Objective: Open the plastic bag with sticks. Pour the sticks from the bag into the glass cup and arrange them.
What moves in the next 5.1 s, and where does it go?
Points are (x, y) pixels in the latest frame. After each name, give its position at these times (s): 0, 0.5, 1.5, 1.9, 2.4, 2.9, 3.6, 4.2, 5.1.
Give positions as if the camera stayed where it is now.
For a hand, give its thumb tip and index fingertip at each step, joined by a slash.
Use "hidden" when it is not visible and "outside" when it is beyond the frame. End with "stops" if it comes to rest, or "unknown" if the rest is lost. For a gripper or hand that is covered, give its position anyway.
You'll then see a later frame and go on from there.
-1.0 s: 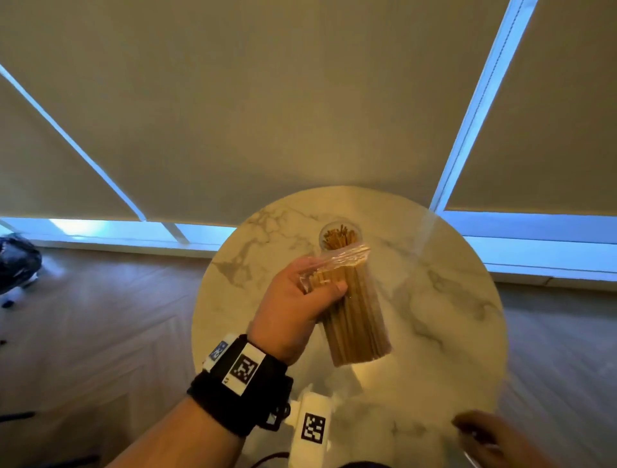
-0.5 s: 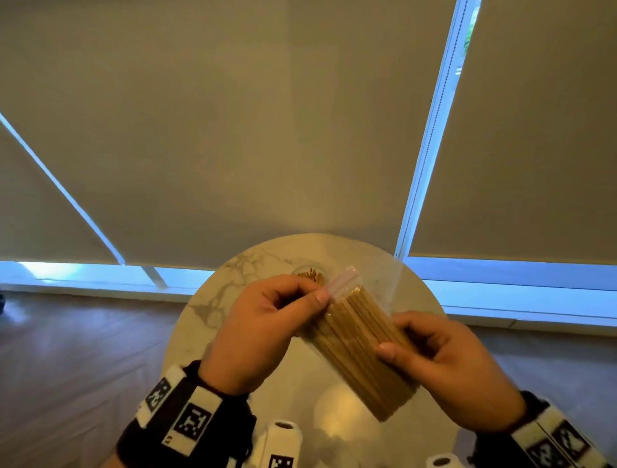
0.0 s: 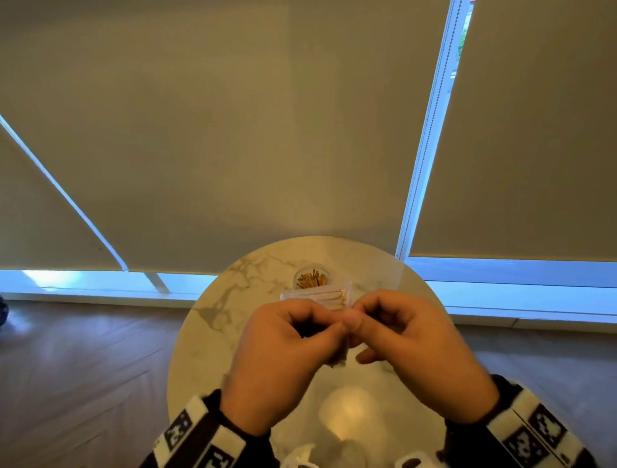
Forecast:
clear plastic zip bag: (323, 307) (363, 357) (362, 377) (365, 395) (394, 342) (417, 349) (383, 355) (387, 390) (301, 422)
bundle of wooden sticks: (326, 305) (364, 368) (360, 375) (364, 397) (391, 344) (412, 351) (371, 346) (410, 353) (380, 292)
left hand: (344, 329)/(345, 335) (353, 352)/(356, 344) (346, 369)/(342, 360) (339, 356)/(365, 356) (416, 340)/(382, 279) (399, 347)/(408, 319) (389, 336)/(400, 330) (416, 398)/(409, 397) (305, 429)/(300, 400)
right hand: (349, 317)/(354, 327) (363, 343)/(355, 347) (372, 356)/(377, 351) outside/(357, 321) (364, 410)/(366, 408) (387, 433)/(375, 393) (364, 420)/(392, 424) (383, 353)/(352, 346) (377, 260)/(371, 285)

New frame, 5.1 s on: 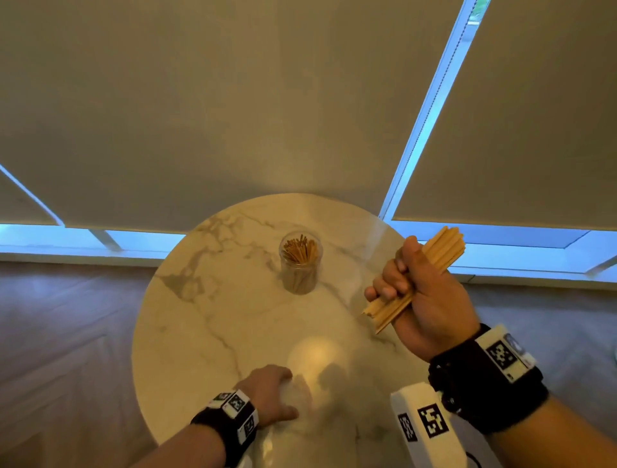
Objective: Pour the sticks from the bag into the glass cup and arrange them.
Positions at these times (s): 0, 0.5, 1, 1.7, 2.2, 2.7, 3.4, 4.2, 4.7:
clear plastic zip bag: (294, 400) hidden hidden (276, 355) stops
bundle of wooden sticks: (415, 280) (310, 276) (278, 283) (302, 232) (296, 239) (288, 256) (294, 249) (293, 250) (295, 244)
left hand: (299, 409)/(290, 376) (291, 272)/(315, 264) (280, 286)/(289, 283) (312, 260)/(297, 231) (307, 264)/(297, 234) (309, 263)/(300, 233) (309, 264)/(299, 238) (307, 269)/(293, 235) (304, 270)/(293, 236)
right hand: (411, 239)/(404, 271) (265, 273)/(269, 283) (235, 281)/(253, 269) (294, 218)/(300, 223) (279, 249)/(294, 223) (279, 231)/(278, 213) (289, 257)/(291, 238) (291, 254)/(299, 262) (288, 254)/(290, 264)

